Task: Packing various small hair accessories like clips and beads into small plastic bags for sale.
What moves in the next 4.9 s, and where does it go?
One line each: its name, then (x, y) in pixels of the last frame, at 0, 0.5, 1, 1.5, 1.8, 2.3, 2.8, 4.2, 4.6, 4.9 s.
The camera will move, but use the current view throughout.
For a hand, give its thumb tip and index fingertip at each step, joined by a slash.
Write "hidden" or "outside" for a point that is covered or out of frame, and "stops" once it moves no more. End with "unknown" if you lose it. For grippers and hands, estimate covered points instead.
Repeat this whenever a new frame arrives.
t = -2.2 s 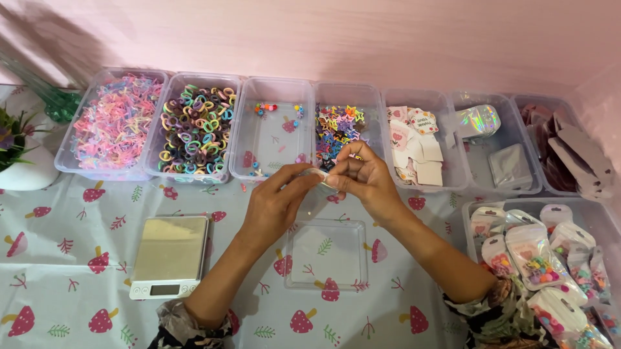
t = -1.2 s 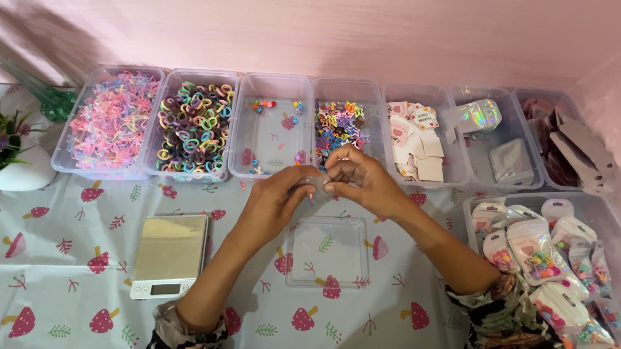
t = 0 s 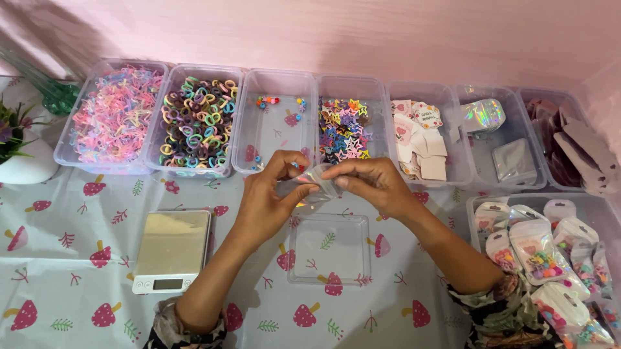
small holographic plastic pouch: (314, 186) (321, 189) (327, 187) (332, 196) (335, 199) (331, 202) (330, 203) (319, 193) (320, 183) (328, 174)
left hand: (314, 190)/(302, 166) (316, 182)/(323, 171) (317, 186)/(333, 172) (327, 194)/(334, 192) (327, 191)/(331, 182) (321, 191)/(326, 197) (322, 188)/(330, 182) (326, 197)/(309, 174) (318, 185)/(324, 189) (343, 210)/(339, 168)
right hand: (340, 180)/(326, 176) (337, 172)/(325, 163) (338, 173)/(333, 180) (338, 167)/(334, 180) (336, 177)/(338, 191) (332, 182)/(330, 195) (339, 192)/(331, 163) (329, 188)/(325, 160) (324, 201)/(334, 155) (336, 175)/(342, 152)

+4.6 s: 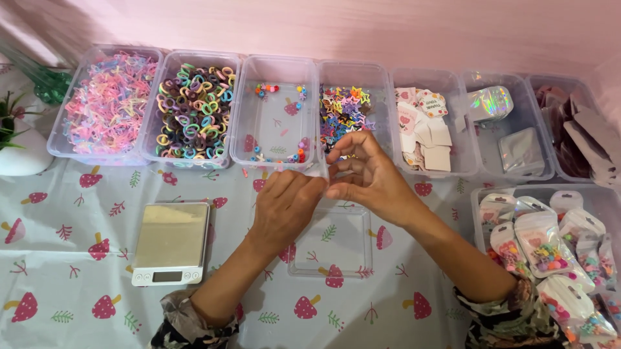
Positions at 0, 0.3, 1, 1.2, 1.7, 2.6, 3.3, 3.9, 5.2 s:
small holographic plastic pouch: (321, 174) (330, 165) (324, 189) (323, 188) (328, 187) (330, 184) (329, 183) (326, 185) hidden
left hand: (319, 177)/(326, 181) (345, 202)/(341, 159) (330, 190)/(309, 145) (329, 192)/(308, 157) (328, 192)/(319, 160) (328, 184)/(333, 182) (318, 182)/(329, 179) (315, 183)/(322, 186) (273, 235)/(281, 232)
right hand: (325, 194)/(336, 146) (338, 166)/(344, 142) (339, 167)/(342, 144) (335, 178)/(337, 149) (342, 178)/(343, 146) (338, 185)/(346, 146) (337, 176)/(347, 165) (330, 181)/(345, 161) (295, 226)/(292, 227)

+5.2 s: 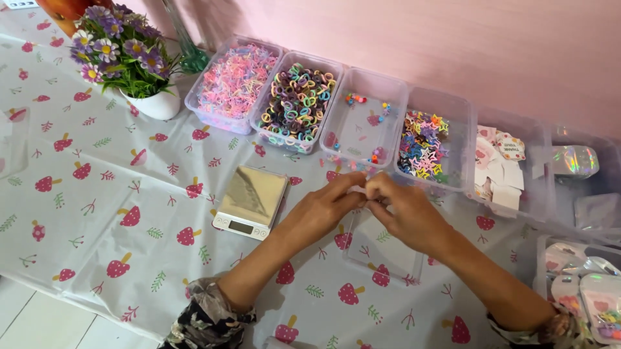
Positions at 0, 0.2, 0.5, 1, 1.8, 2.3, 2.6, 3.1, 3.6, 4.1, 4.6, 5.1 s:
small holographic plastic pouch: hidden hidden hidden (371, 194) (361, 203) (356, 204) (357, 207) (356, 202) (316, 191) (322, 185) stops
left hand: (355, 203)/(363, 202) (359, 203)/(367, 200) (360, 204)/(373, 193) (365, 201)/(370, 197) (378, 223)/(385, 197) (365, 229)/(371, 210) (376, 230)/(385, 202) (379, 229)/(372, 197) (319, 173)/(329, 174) (333, 176)/(335, 169) stops
right hand: (372, 204)/(372, 201) (373, 207)/(371, 200) (373, 205)/(371, 205) (382, 196)/(382, 194) (374, 202)/(362, 211) (366, 203)/(361, 206) (367, 198)/(370, 199) (363, 208)/(368, 204) (378, 151)/(372, 144) (338, 148)/(342, 165) (338, 149)/(349, 160) (366, 208)/(373, 219)

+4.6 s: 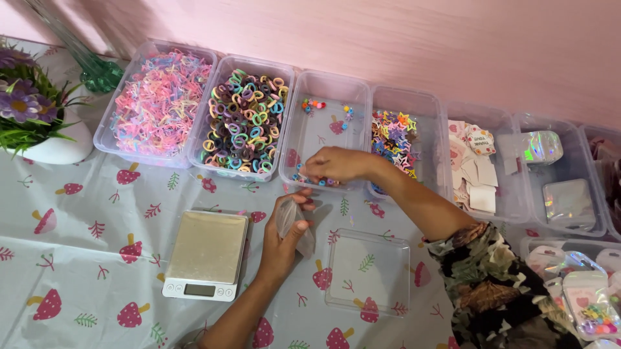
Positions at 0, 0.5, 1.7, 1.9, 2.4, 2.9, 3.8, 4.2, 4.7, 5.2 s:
small holographic plastic pouch: (294, 227) (299, 229) (305, 239) (305, 238) (303, 239) (304, 238) (292, 230) stops
left hand: (305, 216)/(303, 201) (307, 221)/(308, 200) (314, 229)/(320, 212) (313, 230)/(320, 211) (314, 230)/(320, 213) (314, 229)/(320, 213) (296, 216)/(308, 205) (298, 218)/(311, 206) stops
right hand: (305, 170)/(319, 181) (348, 244)/(357, 255) (381, 305)/(377, 296) (386, 291)/(387, 286) (362, 286)/(358, 280) (362, 267)/(351, 263) (336, 172)/(324, 159) (338, 177)/(331, 173) (338, 174)/(335, 178) (334, 175)/(332, 172)

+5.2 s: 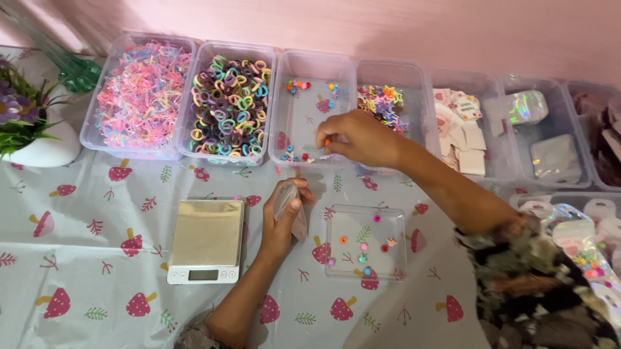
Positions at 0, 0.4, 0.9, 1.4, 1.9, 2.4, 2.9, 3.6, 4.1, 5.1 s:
small holographic plastic pouch: (291, 210) (334, 227) (410, 276) (393, 266) (380, 256) (390, 262) (384, 236) (390, 248) (384, 252) (364, 219)
light blue bead clip: hidden (407, 215) hidden hidden hidden hidden hidden (388, 258) (384, 261) hidden
orange bead clip: (328, 142) hidden hidden hidden hidden (398, 239) hidden hidden hidden (359, 233)
left hand: (296, 196)/(305, 185) (365, 252)/(364, 217) (406, 275)/(435, 259) (385, 245)/(409, 248) (382, 218)/(403, 218) (402, 239)/(413, 238) (385, 243)/(392, 227) (377, 227)/(402, 239) (351, 217)/(402, 243) (356, 201)/(385, 213)
right hand: (324, 151)/(322, 149) (411, 216)/(403, 207) (424, 248)/(415, 247) (395, 241)/(391, 242) (394, 239)/(386, 240) (400, 248)/(396, 249) (399, 245)/(396, 250) (406, 249)/(399, 252) (400, 236)/(391, 240) (397, 243)/(388, 241)

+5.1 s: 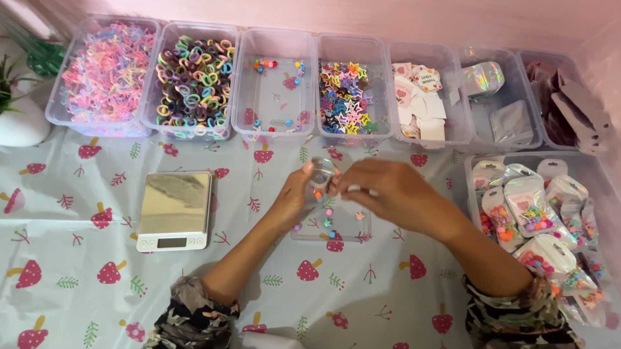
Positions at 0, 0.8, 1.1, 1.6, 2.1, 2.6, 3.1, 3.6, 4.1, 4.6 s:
small holographic plastic pouch: (319, 179) (313, 173) (323, 185) (306, 174) (305, 174) (306, 174) (317, 180) (312, 176) (314, 181) (313, 184)
magenta bead clip: hidden (342, 185) hidden hidden hidden hidden hidden (312, 186) (314, 190) hidden
pink bead clip: (329, 211) (329, 211) (329, 211) (329, 211) (329, 211) (329, 211) (329, 211) (327, 201) (325, 188) (322, 172)
mint green bead clip: (328, 223) (328, 223) (328, 223) (328, 223) (328, 223) (328, 223) (328, 223) (328, 223) (333, 196) hidden
orange bead clip: (317, 195) (311, 188) (309, 190) (305, 193) (303, 194) (303, 193) (306, 194) (308, 195) hidden hidden
left hand: (310, 161)/(340, 174) (308, 160)/(331, 165) (322, 170)/(342, 179) (293, 156)/(324, 164) (289, 156)/(324, 164) (293, 157)/(322, 166) (314, 164)/(335, 175) (297, 158)/(329, 172) (306, 161)/(333, 176) (308, 163)/(334, 176)
right hand: (345, 195)/(336, 193) (364, 212)/(356, 211) (330, 180)/(326, 179) (346, 186)/(341, 187) (342, 185)/(340, 188) (353, 193)/(349, 194) (334, 174)/(326, 168) (341, 217)/(324, 210) (342, 196)/(328, 193) (320, 175)/(316, 165)

